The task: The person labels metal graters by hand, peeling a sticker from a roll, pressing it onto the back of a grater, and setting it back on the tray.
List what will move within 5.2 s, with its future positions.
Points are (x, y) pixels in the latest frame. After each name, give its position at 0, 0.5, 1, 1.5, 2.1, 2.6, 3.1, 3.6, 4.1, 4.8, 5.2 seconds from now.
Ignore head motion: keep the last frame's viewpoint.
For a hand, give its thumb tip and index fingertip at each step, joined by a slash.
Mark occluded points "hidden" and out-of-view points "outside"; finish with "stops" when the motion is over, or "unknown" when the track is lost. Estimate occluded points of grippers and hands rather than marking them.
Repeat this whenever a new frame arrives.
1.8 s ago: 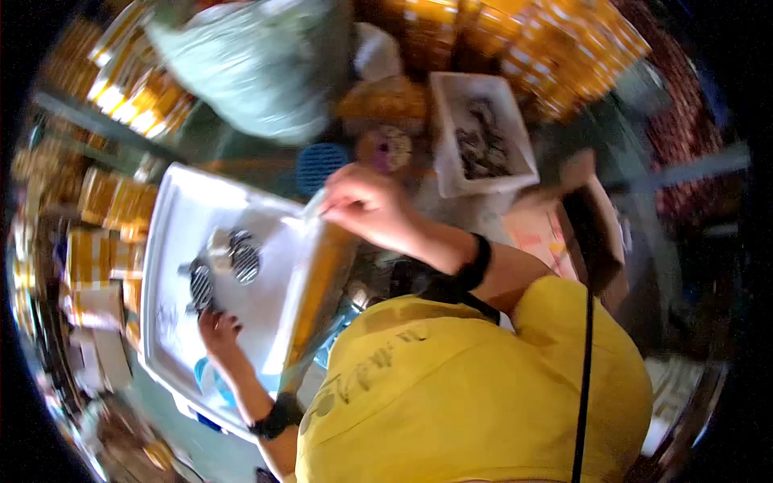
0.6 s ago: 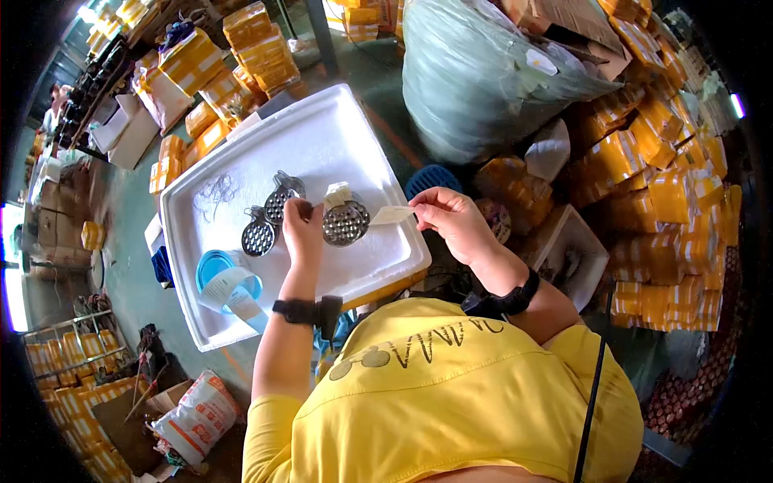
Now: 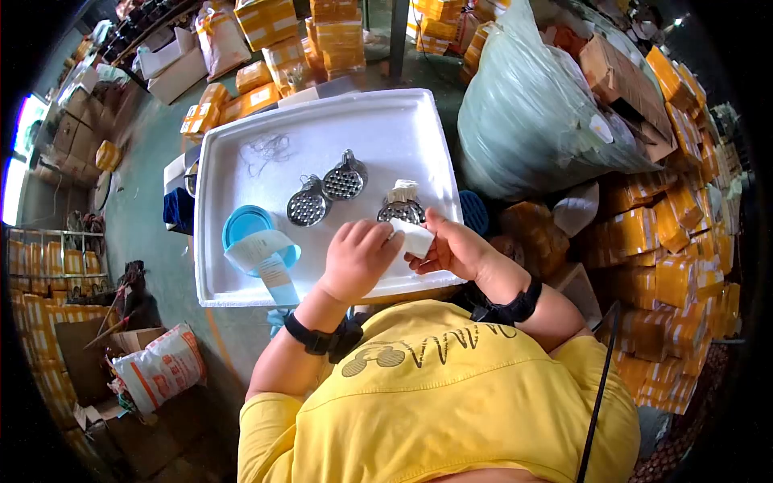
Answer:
round metal grater: (307, 206) (313, 206) (312, 207) (311, 207) (302, 213) (364, 260) (372, 278) (371, 276) (369, 290) (385, 282) (385, 281)
white sticker label: (412, 238) (438, 227) (439, 223) (442, 223) (437, 224) (409, 214) (396, 235) (392, 240) (393, 252) (384, 237) (382, 238)
left hand: (390, 252)/(400, 235) (302, 203)/(289, 194) (304, 210)/(288, 201) (302, 210)/(287, 196) (294, 201)/(287, 195) (360, 238)/(365, 229) (375, 258)/(385, 242) (373, 255)/(378, 248) (374, 266)/(381, 259) (373, 258)/(385, 250) (378, 252)/(385, 249)
right hand: (423, 219)/(411, 235) (445, 226)/(444, 225) (448, 224)/(443, 224) (451, 224)/(446, 224) (445, 224)/(439, 222) (417, 216)/(413, 207) (399, 236)/(390, 222) (393, 241)/(382, 214) (413, 258)/(392, 262) (388, 230)/(387, 223) (386, 227)/(389, 221)

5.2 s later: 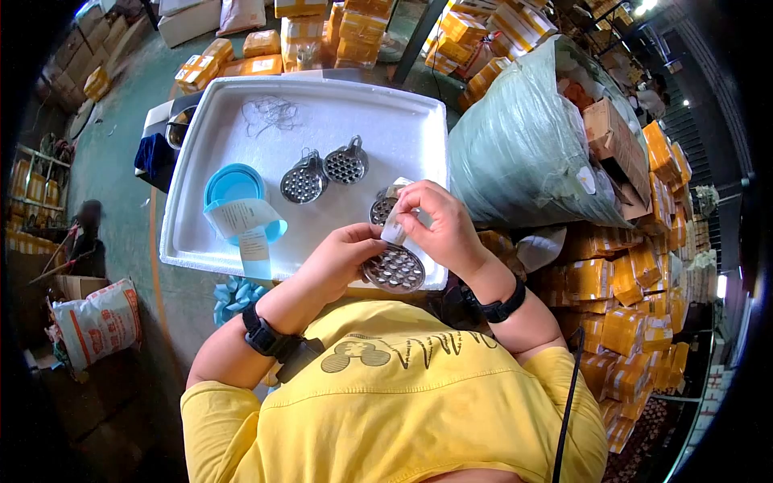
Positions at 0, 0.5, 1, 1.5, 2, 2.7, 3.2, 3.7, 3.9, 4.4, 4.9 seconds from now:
round metal grater: (394, 268) (391, 261) (392, 263) (393, 264) (391, 265) (381, 283) (376, 298) (393, 237) (394, 217) (394, 210) (394, 210)
white sticker label: (394, 226) (391, 211) (395, 215) (396, 218) (388, 217) (385, 249) (395, 230) (404, 214) (406, 187) stops
left hand: (384, 240)/(390, 238) (380, 227)/(386, 229) (382, 231)/(387, 233) (393, 234)/(393, 232) (391, 234)/(381, 236) (379, 240)/(381, 246) (371, 263)/(368, 262) (314, 226)/(317, 223) (236, 203)/(235, 192) (232, 254)/(227, 254) (252, 238)/(265, 242)
right hand: (404, 216)/(409, 210) (400, 213)/(411, 176) (397, 218)/(396, 212) (399, 218)/(403, 217) (400, 220)/(396, 214) (393, 230)/(388, 230) (373, 251)/(376, 254) (410, 204)/(413, 201) (412, 185)/(412, 176) (290, 255)/(290, 252) (268, 245)/(262, 229)

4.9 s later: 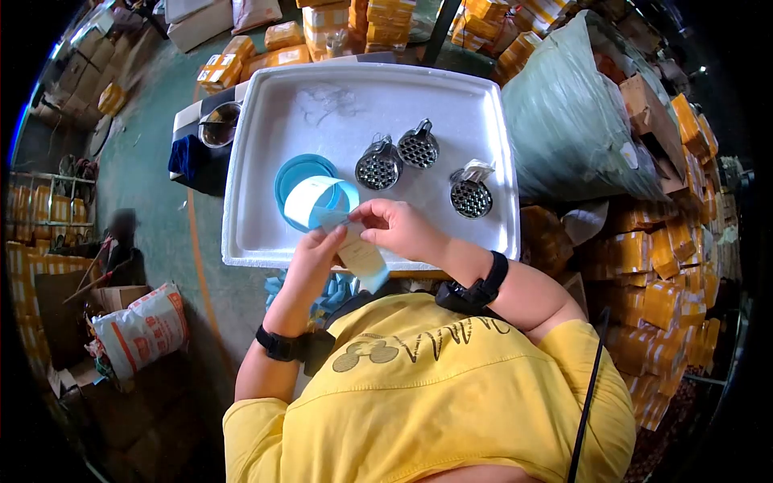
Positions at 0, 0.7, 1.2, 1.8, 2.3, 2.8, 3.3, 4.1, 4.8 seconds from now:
round metal grater: (378, 170) (378, 170) (378, 170) (387, 185) (398, 231) (403, 239) (402, 239) (402, 247) (423, 242)
white sticker label: (360, 252) (359, 237) (469, 191) (478, 202) (450, 187) (436, 205) (429, 213) (433, 217) (423, 200)
left hand: (340, 230)/(351, 233) (318, 205)/(334, 206) (377, 162)/(363, 145) (380, 178)/(383, 167) (400, 203)/(399, 199) (410, 218)/(419, 207) (410, 216)/(413, 210) (412, 222)/(416, 219) (411, 220)/(421, 217)
right hand: (361, 236)/(352, 220) (390, 235)/(392, 231) (485, 196)/(497, 183) (495, 212)/(495, 205) (463, 191)/(464, 186) (450, 203)/(446, 196) (439, 213)/(436, 185) (444, 202)/(433, 202) (433, 201)/(436, 196)

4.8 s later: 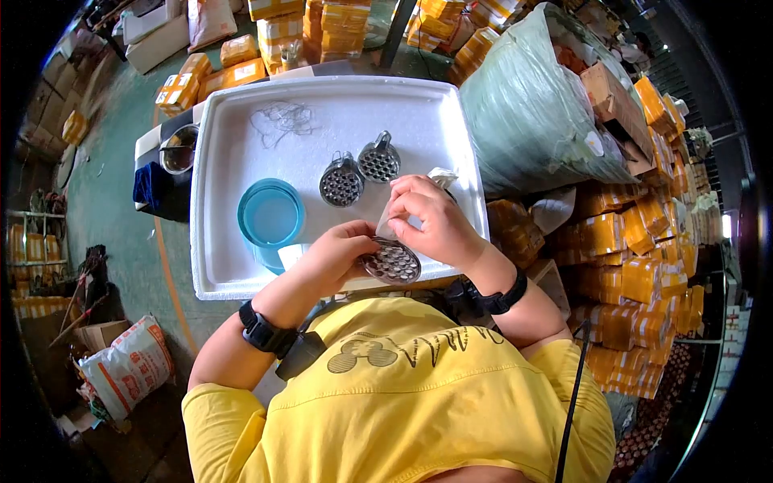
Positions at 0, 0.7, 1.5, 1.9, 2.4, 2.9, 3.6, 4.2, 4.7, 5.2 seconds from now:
round metal grater: (391, 262) (386, 266) (388, 269) (386, 275) (385, 273) (385, 287) (414, 305) (449, 213) stops
white sticker label: (388, 221) (382, 222) (390, 220) (391, 226) (380, 228) (382, 242) (396, 267) (442, 180) stops
white sticker label: hidden hidden hidden hidden hidden hidden hidden hidden (322, 264) (348, 258)
blue-backed sticker roll: (271, 214) (271, 214) (271, 214) (271, 214) (271, 214) (271, 214) (271, 214) (271, 214) (279, 229) (281, 230)
left hand: (378, 242)/(387, 237) (375, 236)/(380, 236) (378, 237)/(383, 240) (382, 245)/(381, 245) (374, 249)/(374, 247) (380, 239)/(379, 239) (403, 257)/(400, 260) (290, 287)/(278, 284) (338, 286)/(329, 264) (360, 277)/(357, 259)
right hand: (397, 220)/(400, 216) (391, 227)/(392, 215) (386, 228)/(390, 220) (387, 231)/(398, 232) (390, 227)/(388, 232) (385, 260)/(381, 255) (414, 261)/(413, 260) (465, 173)/(464, 161) (368, 282)/(355, 268) (365, 261)/(358, 242)

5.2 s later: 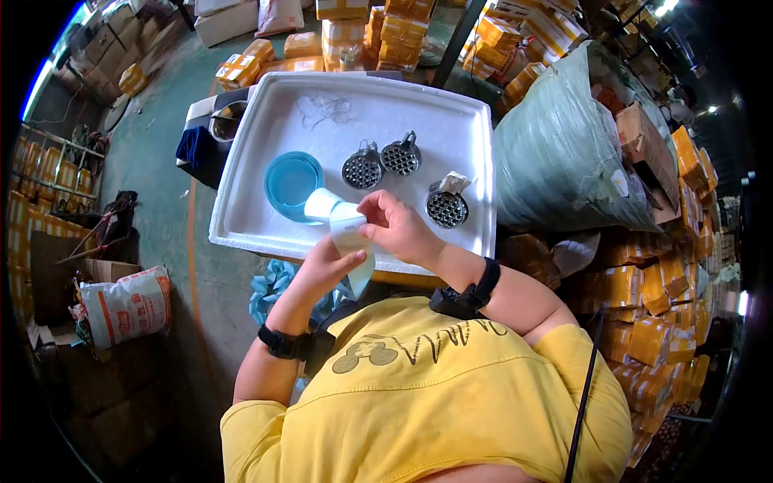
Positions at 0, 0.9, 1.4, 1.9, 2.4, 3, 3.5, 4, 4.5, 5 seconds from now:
round metal grater: (362, 170) (362, 170) (362, 170) (371, 171) (368, 174) (406, 235) (413, 245) (407, 247) (418, 259) (430, 251)
white sticker label: (348, 226) (360, 244) (466, 191) (493, 222) (477, 219) (453, 207) (443, 214) (436, 219) (432, 225) (435, 213)
left hand: (354, 246)/(358, 232) (334, 218)/(348, 219) (333, 192)/(317, 198) (368, 174)/(353, 163) (360, 175)/(351, 160) (405, 219)/(406, 211) (416, 229)/(425, 216) (411, 229)/(415, 218) (421, 237)/(427, 231) (418, 231)/(428, 226)
right hand: (361, 229)/(358, 211) (372, 223)/(367, 218) (480, 201)/(489, 194) (504, 229)/(508, 217) (490, 225)/(493, 210) (468, 208)/(465, 203) (457, 214)/(452, 206) (484, 223)/(478, 178) (450, 224)/(449, 222) (447, 211)/(449, 203)

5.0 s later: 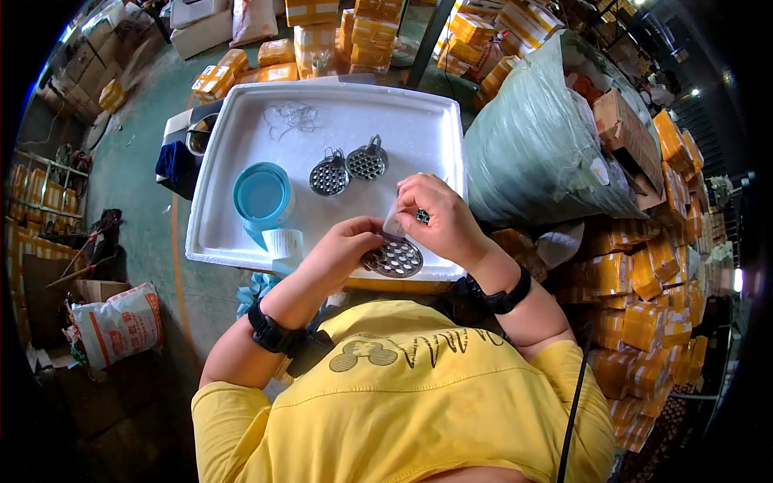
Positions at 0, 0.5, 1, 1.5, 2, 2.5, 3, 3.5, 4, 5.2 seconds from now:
round metal grater: (393, 257) (392, 256) (388, 249) (389, 255) (391, 258) (393, 268) (399, 268) (389, 274) (393, 285) (416, 211)
white sticker label: (394, 219) (393, 218) (400, 204) (400, 213) (401, 215) (394, 225) (399, 233) (390, 234) (395, 259) (423, 184)
left hand: (379, 237)/(389, 232) (386, 231)/(391, 231) (382, 219)/(385, 217) (381, 227)/(385, 224) (385, 230)/(390, 230) (393, 242)/(387, 241) (393, 243)/(391, 249) (389, 237)/(386, 238) (392, 254)/(386, 248) (296, 241)/(287, 232)
right hand: (405, 216)/(406, 208) (405, 214)/(408, 210) (403, 216)/(410, 175) (400, 221)/(401, 209) (401, 218)/(407, 215) (399, 220)/(400, 225) (403, 226)/(402, 227) (402, 244)/(400, 244) (398, 246)/(399, 245) (333, 258)/(331, 226)

